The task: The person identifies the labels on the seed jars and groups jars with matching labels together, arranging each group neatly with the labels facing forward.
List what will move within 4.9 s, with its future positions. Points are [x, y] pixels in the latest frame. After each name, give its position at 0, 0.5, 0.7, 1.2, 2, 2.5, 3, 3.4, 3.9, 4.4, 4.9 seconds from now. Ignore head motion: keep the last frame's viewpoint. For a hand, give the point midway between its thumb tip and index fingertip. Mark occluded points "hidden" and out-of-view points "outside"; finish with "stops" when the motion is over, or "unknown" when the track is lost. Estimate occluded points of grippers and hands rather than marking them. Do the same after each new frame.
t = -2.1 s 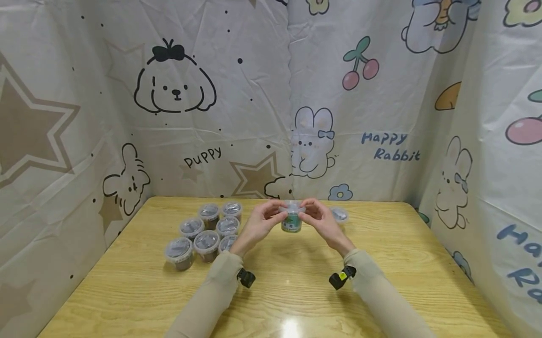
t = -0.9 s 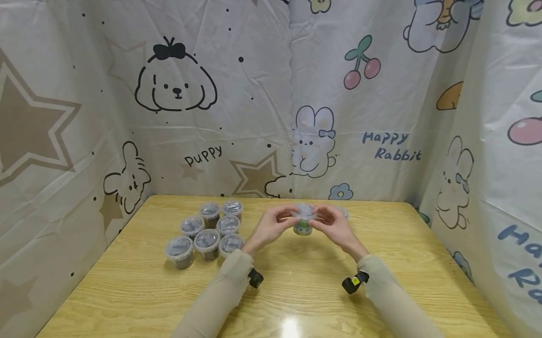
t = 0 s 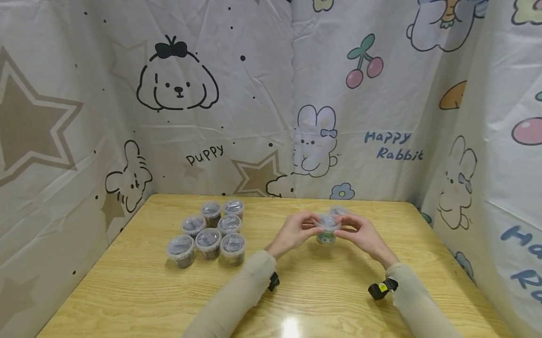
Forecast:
clear seed jar with green label: [326, 230] [337, 233] [341, 235] [345, 239] stops
left hand: [320, 225] [330, 228] [333, 230] [336, 233] [336, 236] [337, 236] [333, 233] [324, 226] [300, 216] [278, 213] [262, 223]
right hand: [333, 226] [345, 230] [349, 233] [352, 237] [354, 240] [354, 240] [354, 232] [351, 218] [328, 217] [307, 225] [288, 233]

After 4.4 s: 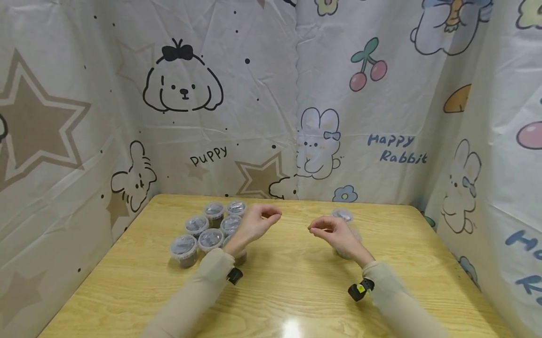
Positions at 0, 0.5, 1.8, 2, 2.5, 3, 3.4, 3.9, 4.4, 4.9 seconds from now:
clear seed jar with orange label: [239, 255] [239, 255] [237, 248] [237, 249] [239, 248] [249, 241] [261, 236] [270, 234] [275, 228] [279, 225]
left hand: [280, 214] [264, 224] [234, 249] [234, 249] [232, 252] [245, 241] [256, 234] [266, 229] [272, 225] [275, 221]
right hand: [309, 227] [290, 235] [246, 247] [244, 249] [245, 251] [258, 242] [270, 234] [278, 229] [283, 224] [286, 221]

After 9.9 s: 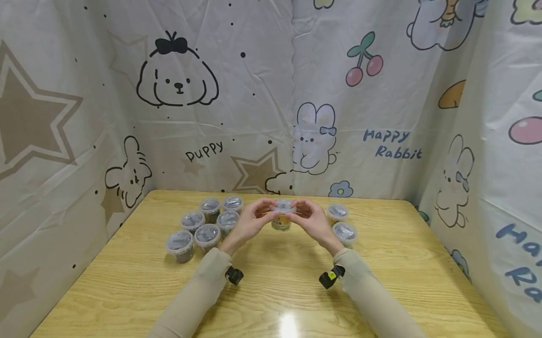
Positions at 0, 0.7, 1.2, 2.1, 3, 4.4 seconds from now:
clear seed jar with orange label: [281, 215] [283, 213] [286, 212] [298, 210] [311, 210] [310, 215]
left hand: [277, 208] [279, 207] [281, 207] [295, 206] [307, 210] [308, 215]
right hand: [289, 210] [288, 208] [292, 209] [302, 208] [313, 210] [312, 215]

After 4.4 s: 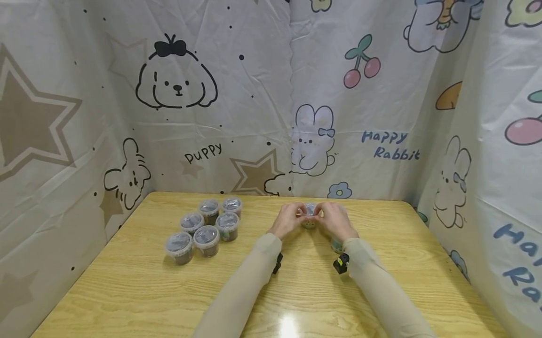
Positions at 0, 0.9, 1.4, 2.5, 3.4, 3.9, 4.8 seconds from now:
left hand: [306, 216] [304, 213] [289, 208] [253, 229] [219, 233] [208, 240] [210, 241]
right hand: [311, 216] [307, 211] [294, 212] [266, 227] [240, 237] [225, 239] [217, 240]

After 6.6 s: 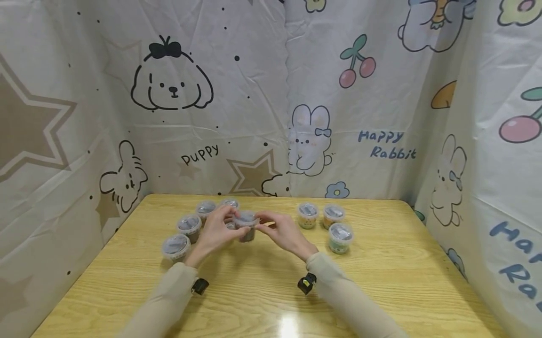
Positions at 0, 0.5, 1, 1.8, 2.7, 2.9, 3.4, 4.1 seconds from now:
clear seed jar with purple label: [246, 226] [257, 221] [266, 218] [270, 216] [273, 218] stops
left hand: [244, 222] [255, 216] [261, 211] [266, 212] [269, 211] stops
right hand: [255, 220] [264, 214] [273, 211] [274, 210] [279, 212] stops

